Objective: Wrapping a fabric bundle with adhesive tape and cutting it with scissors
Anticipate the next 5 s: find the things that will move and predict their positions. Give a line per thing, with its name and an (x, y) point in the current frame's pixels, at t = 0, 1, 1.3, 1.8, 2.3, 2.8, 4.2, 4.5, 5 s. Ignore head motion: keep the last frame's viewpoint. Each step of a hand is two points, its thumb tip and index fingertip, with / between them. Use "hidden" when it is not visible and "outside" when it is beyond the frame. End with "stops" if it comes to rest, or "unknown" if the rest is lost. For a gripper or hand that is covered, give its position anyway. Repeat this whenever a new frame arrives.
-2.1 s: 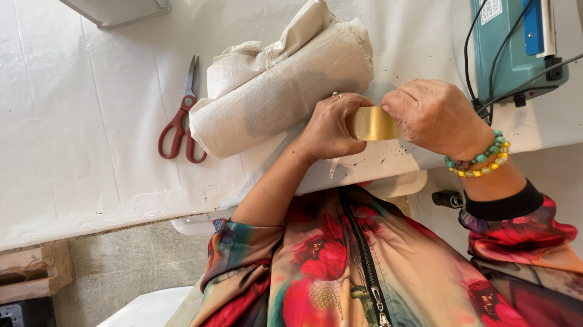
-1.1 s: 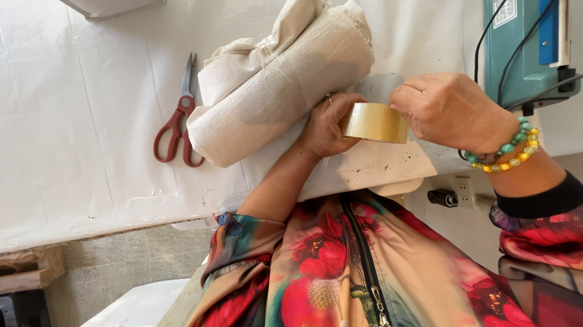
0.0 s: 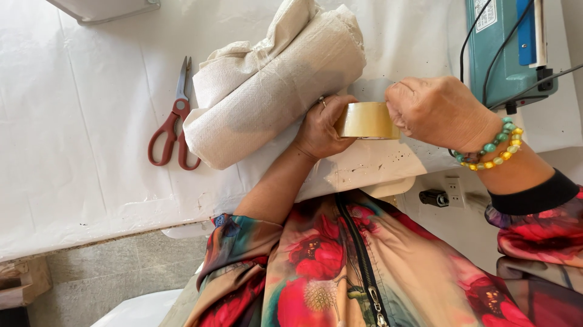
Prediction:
roll of clear yellowish tape: (369, 121) (388, 103) (391, 105) (379, 118) (376, 119) stops
left hand: (359, 127)/(356, 103) (370, 117)/(363, 85) (372, 121)/(365, 89) (362, 125)/(359, 93) (357, 126)/(359, 97) (359, 130)/(359, 104) stops
right hand: (401, 96)/(408, 108) (406, 73)/(402, 74) (408, 78)/(405, 77) (404, 87)/(399, 92) (420, 91)/(416, 105) (401, 103)/(400, 101) (388, 103)/(381, 90) (404, 98)/(393, 105) (402, 88)/(396, 94)

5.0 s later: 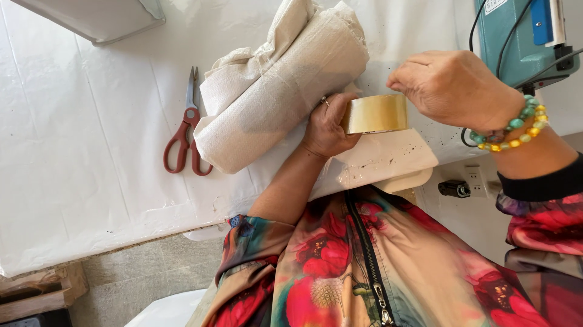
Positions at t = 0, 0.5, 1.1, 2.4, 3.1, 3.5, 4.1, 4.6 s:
right hand: (402, 79)/(396, 85) (406, 85)/(406, 96) (399, 91)/(395, 93) (396, 97)/(394, 96) (395, 96)/(392, 92) (408, 83)/(415, 100) (397, 91)/(398, 94) (407, 88)/(400, 96)

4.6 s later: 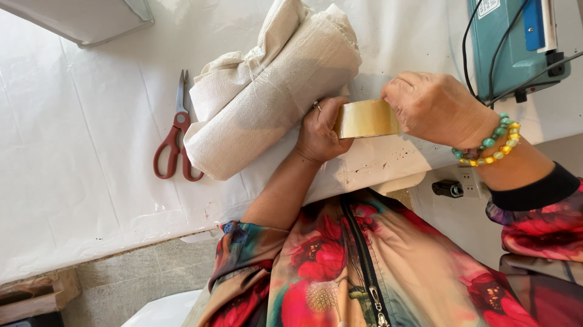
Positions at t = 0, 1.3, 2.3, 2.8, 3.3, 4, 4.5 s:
roll of clear yellowish tape: (368, 119) (369, 118) (370, 116) (375, 118) (373, 115) (381, 108) (383, 106)
left hand: (352, 126)/(349, 102) (352, 127)/(349, 103) (356, 120)/(353, 102) (374, 118)/(368, 101) (361, 111)/(361, 105) (350, 113)/(353, 108) (349, 112)/(351, 104)
right hand: (402, 93)/(395, 101) (389, 94)/(385, 84) (366, 138)/(381, 89) (376, 103)/(403, 70) (377, 97)/(378, 80) stops

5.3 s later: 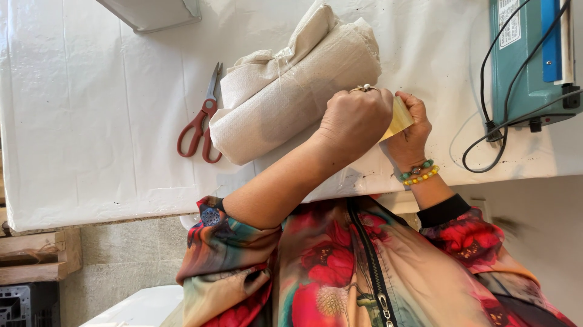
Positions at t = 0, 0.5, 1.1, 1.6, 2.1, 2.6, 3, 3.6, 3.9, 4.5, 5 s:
roll of clear yellowish tape: (398, 117) (381, 125) (385, 123) (392, 120) (385, 123) (383, 124) (388, 123) (380, 122) (380, 129) stops
left hand: (365, 110)/(374, 109) (368, 125)/(366, 117) (354, 120)/(353, 124) (359, 123)/(360, 124) (352, 114)/(355, 113) (360, 115)/(360, 115) (355, 123)/(357, 119) (369, 149)/(364, 114) (359, 148)/(366, 120) (358, 147)/(364, 124) (359, 148)/(363, 126)
right hand: (392, 107)/(398, 94) (390, 108)/(397, 94) (389, 107)/(398, 93) (391, 106)/(398, 94) (390, 105)/(396, 94) (388, 107)/(396, 95) (388, 108)/(396, 95) (378, 124)/(382, 95) (383, 121)/(384, 101) (392, 106)/(396, 112) (391, 104)/(398, 115)

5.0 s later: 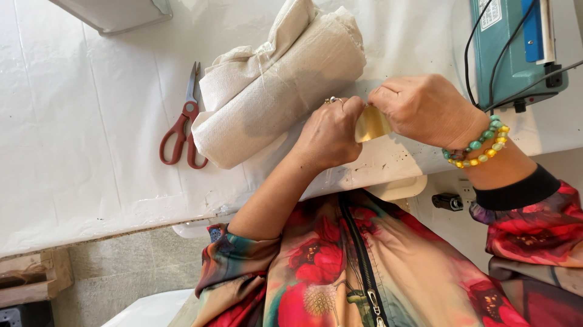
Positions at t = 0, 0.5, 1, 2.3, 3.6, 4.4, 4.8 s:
roll of clear yellowish tape: (373, 123) (367, 121) (374, 122) (369, 119) (367, 122) (356, 123) (359, 126)
left hand: (350, 141)/(353, 119) (346, 132)/(351, 105) (342, 130)/(352, 111) (348, 123)/(352, 104) (364, 100)/(362, 106) (345, 97)/(345, 105) (350, 97)/(350, 106)
right hand: (380, 95)/(388, 105) (372, 97)/(380, 99) (405, 96)/(396, 106) (381, 98)/(391, 103) (376, 100)/(377, 104) (352, 94)/(356, 100) (355, 93)/(354, 95)

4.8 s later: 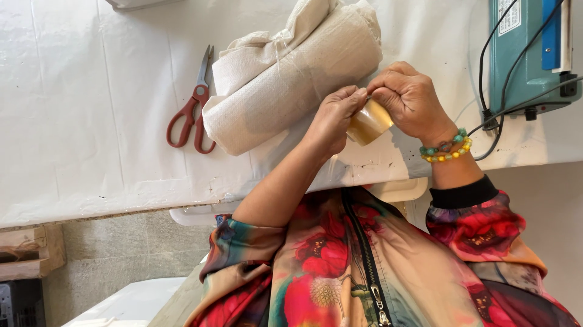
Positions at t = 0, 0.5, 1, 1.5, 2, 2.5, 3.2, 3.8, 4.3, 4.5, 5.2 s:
roll of clear yellowish tape: (369, 122) (371, 119) (369, 116) (379, 107) (380, 105) (380, 106) (373, 108) (368, 115) (287, 169) (234, 172) (158, 148)
rolled cream fabric bundle: (291, 75) (291, 75) (291, 75) (291, 75) (291, 75) (291, 75) (291, 75) (291, 75) (293, 67) (297, 60) (327, 45)
left hand: (361, 92)/(361, 102) (355, 116)/(346, 118) (340, 112)/(347, 110) (361, 103)/(369, 96) (367, 101)/(362, 99) (362, 105)/(361, 103) (370, 98)/(364, 98) (359, 109)/(353, 106) (277, 166)/(254, 170) (221, 171)/(203, 176) (148, 148)/(140, 155)
right hand: (370, 87)/(367, 90) (378, 87)/(374, 94) (389, 78)/(378, 90) (404, 63)/(388, 81) (407, 64)/(388, 80) (408, 61)/(390, 79) (406, 60)/(387, 78) (373, 91)/(365, 87) (296, 131)/(245, 77) (303, 109)/(257, 79) (196, 157)/(190, 132)

